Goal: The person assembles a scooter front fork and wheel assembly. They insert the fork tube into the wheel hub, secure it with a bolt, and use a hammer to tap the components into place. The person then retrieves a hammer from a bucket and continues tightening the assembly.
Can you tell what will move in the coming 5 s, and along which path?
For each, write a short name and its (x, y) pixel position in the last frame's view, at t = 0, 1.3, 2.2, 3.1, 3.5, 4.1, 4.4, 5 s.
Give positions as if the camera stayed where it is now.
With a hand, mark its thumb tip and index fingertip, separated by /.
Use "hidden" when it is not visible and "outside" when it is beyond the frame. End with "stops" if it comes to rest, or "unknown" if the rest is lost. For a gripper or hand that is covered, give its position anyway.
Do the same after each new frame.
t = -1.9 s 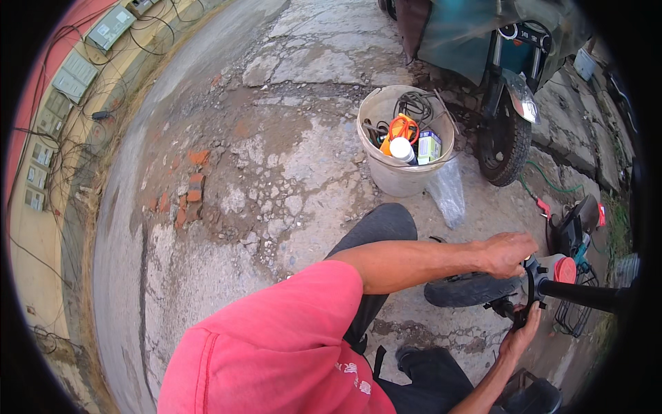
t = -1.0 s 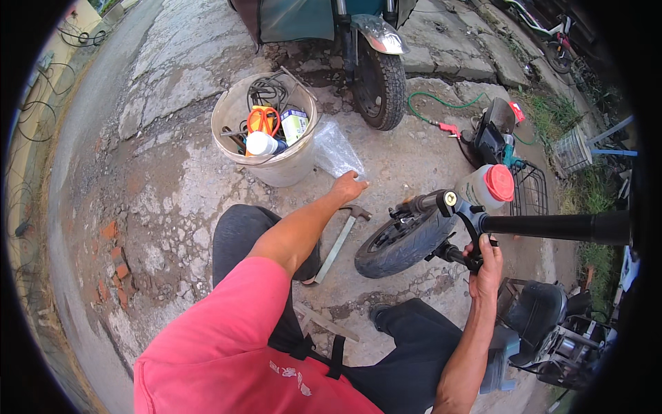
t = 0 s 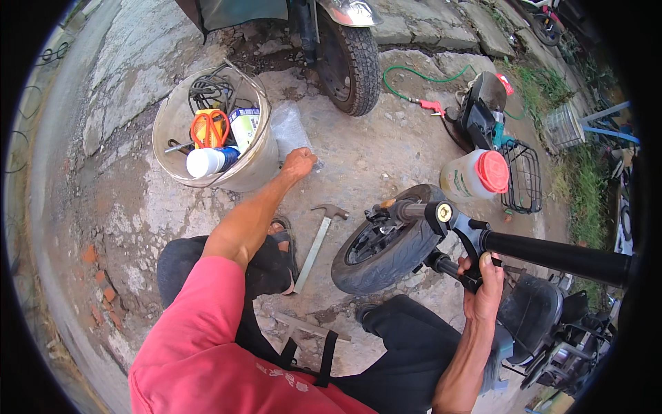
scooter front fork and wheel assembly: (447, 236) (456, 255) (455, 250) (455, 249) (458, 248) (458, 249) (458, 246) (459, 253)
clear bubble wrap bag: (292, 132) (313, 183) (341, 189) (351, 191) (352, 177) (364, 184) (369, 172) (330, 142)
left hand: (315, 159)/(312, 162) (293, 197)/(291, 198) (319, 178)/(318, 178) (319, 207)/(315, 206) (317, 175)/(318, 177) (333, 151)/(328, 153) (331, 112)/(329, 116) (326, 126)/(313, 112)
right hand: (486, 255)/(481, 252) (482, 261)/(476, 263) (489, 265)/(483, 258) (488, 264)/(482, 257) (486, 260)/(480, 262) (484, 257)/(475, 265) (485, 255)/(476, 260) (486, 259)/(478, 260)

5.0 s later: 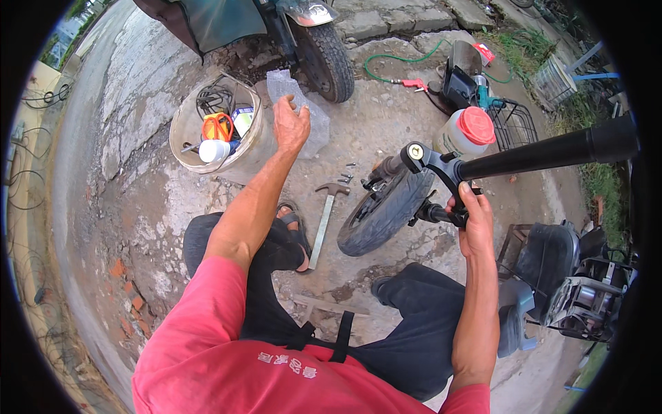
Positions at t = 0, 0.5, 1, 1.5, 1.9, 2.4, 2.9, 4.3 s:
small dark bolt: (344, 179) (344, 179) (348, 175) (345, 164) (333, 140) (378, 201) (390, 178) (409, 171)
left hand: (305, 108)/(293, 99) (342, 185)/(342, 183) (346, 180)/(342, 179) (345, 166)/(344, 160) (333, 133)/(330, 129) (375, 195)/(376, 193) (386, 182)/(384, 175) (393, 166)/(395, 175)
right hand: (462, 184)/(457, 190) (468, 197)/(466, 192) (471, 197)/(463, 197) (465, 179)/(458, 188) (464, 174)/(458, 182) (467, 174)/(460, 184) (461, 176)/(456, 185) (449, 176)/(450, 193)

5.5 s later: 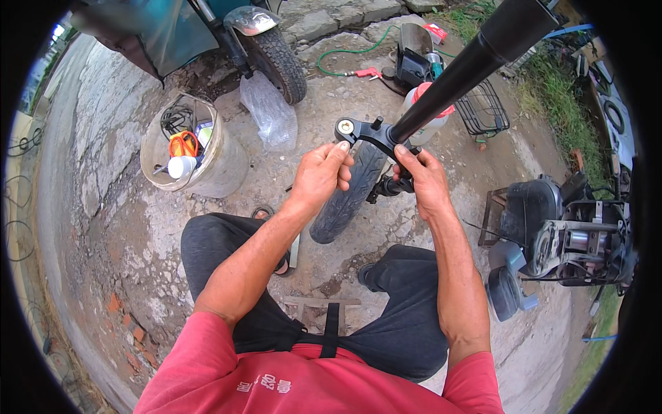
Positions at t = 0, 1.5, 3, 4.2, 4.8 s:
right hand: (398, 147)/(405, 166) (401, 148)/(406, 166) (400, 150)/(401, 162) (414, 145)/(412, 156) (411, 146)/(409, 157)

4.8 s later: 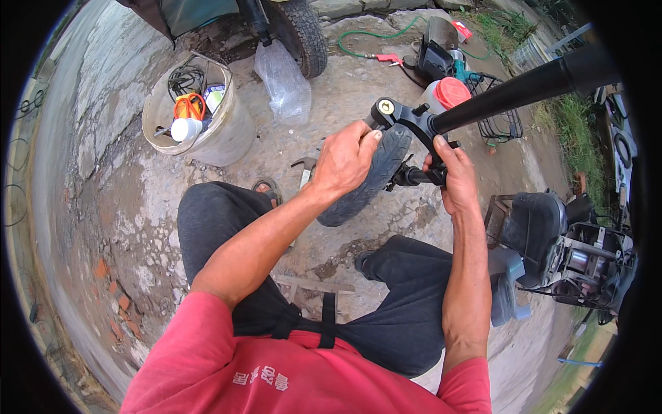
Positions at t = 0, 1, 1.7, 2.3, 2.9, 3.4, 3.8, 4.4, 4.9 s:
scooter front fork and wheel assembly: (411, 137) (413, 135) (413, 134) (400, 138) (357, 135) (383, 116) (425, 123) (436, 150) (436, 155)
small dark bolt: (380, 129) (360, 128) (364, 127) (340, 123) (296, 131) (330, 110) (366, 89) (405, 117) (413, 124)
left hand: (377, 134)/(368, 141) (362, 136)/(353, 137) (352, 123)/(362, 144) (341, 130)/(335, 130) (289, 125)/(300, 141) (330, 117)/(326, 115) (361, 92)/(358, 98) (397, 117)/(397, 128) (407, 126)/(407, 131)
right hand: (438, 138)/(433, 148) (422, 137)/(420, 156) (418, 138)/(415, 159) (405, 145)/(403, 155) (357, 157)/(363, 153) (384, 133)/(385, 138) (455, 115)/(437, 132) (484, 134)/(460, 144) (481, 141)/(456, 153)

